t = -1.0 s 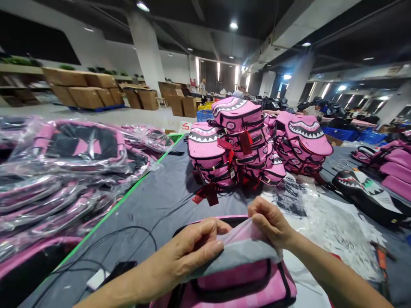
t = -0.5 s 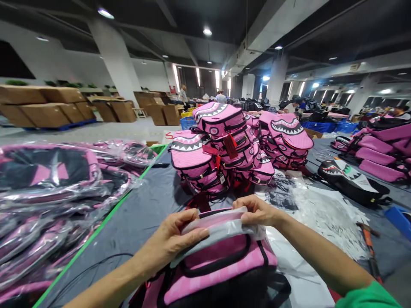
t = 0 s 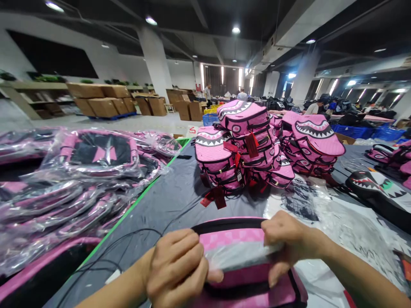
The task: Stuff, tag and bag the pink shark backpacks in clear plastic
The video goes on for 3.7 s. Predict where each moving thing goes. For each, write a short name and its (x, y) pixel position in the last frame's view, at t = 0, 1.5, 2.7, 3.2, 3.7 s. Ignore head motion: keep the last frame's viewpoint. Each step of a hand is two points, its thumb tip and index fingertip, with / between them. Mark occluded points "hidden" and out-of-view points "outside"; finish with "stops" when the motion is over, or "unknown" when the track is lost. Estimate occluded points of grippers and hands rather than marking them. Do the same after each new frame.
pink shark backpack: (238, 274) (248, 281) (236, 268) (240, 276) (229, 277)
white tissue paper sheet: (241, 255) (268, 249) (258, 221) (252, 226) hidden
left hand: (213, 265)/(204, 268) (232, 247)/(246, 232) (233, 226)/(246, 210) (231, 228)/(245, 211) (234, 225)/(244, 209)
right hand: (266, 282)/(281, 250) (294, 264)/(277, 241) (269, 225)/(262, 222) (258, 233)/(251, 224) (250, 223)/(238, 204)

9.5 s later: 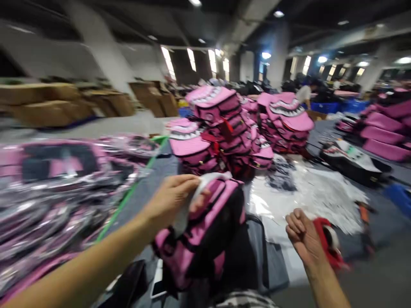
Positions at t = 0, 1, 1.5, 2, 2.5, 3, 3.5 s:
pink shark backpack: hidden (182, 259) (187, 260) (188, 250) (193, 221) (199, 197) (201, 193)
white tissue paper sheet: hidden (188, 205) (189, 202) (182, 202) (185, 171) (185, 175) (184, 181)
right hand: (291, 210)/(294, 224) (200, 195)/(212, 198) (192, 193)/(205, 204) (194, 197)/(188, 198) (218, 267)/(215, 260) (269, 262)/(268, 263) (288, 275)/(298, 280)

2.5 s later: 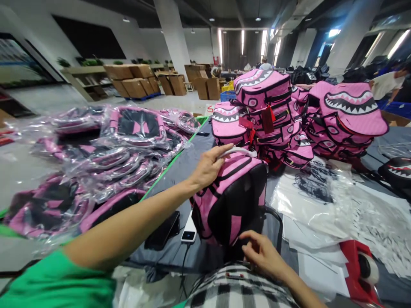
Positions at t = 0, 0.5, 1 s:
pink shark backpack: (230, 197) (238, 178) (240, 175)
white tissue paper sheet: (232, 151) (231, 155) (230, 160)
left hand: (227, 158)/(235, 144) (242, 153)/(231, 132) (255, 245)/(268, 244)
right hand: (242, 245)/(239, 237) (285, 265)/(283, 264) (303, 287)/(313, 298)

